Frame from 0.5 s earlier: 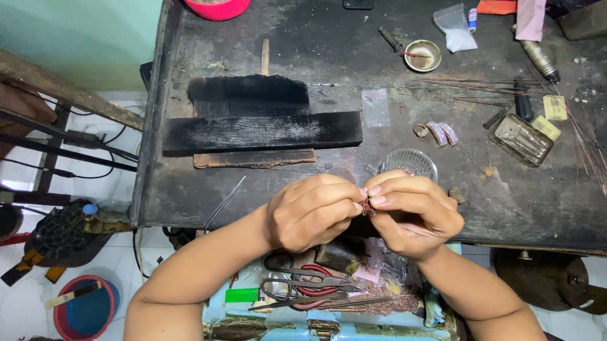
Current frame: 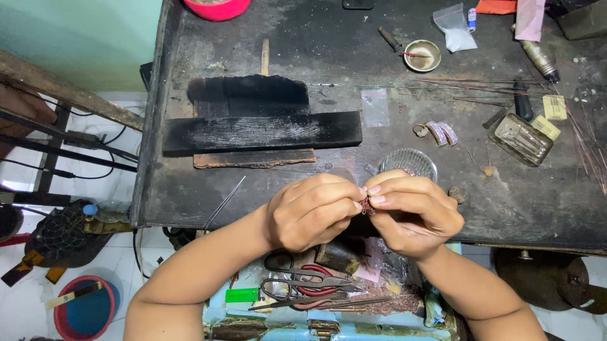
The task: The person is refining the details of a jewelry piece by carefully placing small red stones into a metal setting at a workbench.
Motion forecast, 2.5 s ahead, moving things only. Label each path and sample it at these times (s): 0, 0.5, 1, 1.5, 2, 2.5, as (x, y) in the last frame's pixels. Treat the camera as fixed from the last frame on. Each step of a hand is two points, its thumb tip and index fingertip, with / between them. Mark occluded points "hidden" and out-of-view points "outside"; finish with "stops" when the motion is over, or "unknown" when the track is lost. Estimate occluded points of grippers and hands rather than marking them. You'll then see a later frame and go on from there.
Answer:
left hand: (353, 219)/(358, 206) (355, 217)/(360, 206) (353, 217)/(359, 204) (354, 217)/(361, 204) (356, 212)/(359, 203) (356, 206)/(359, 200)

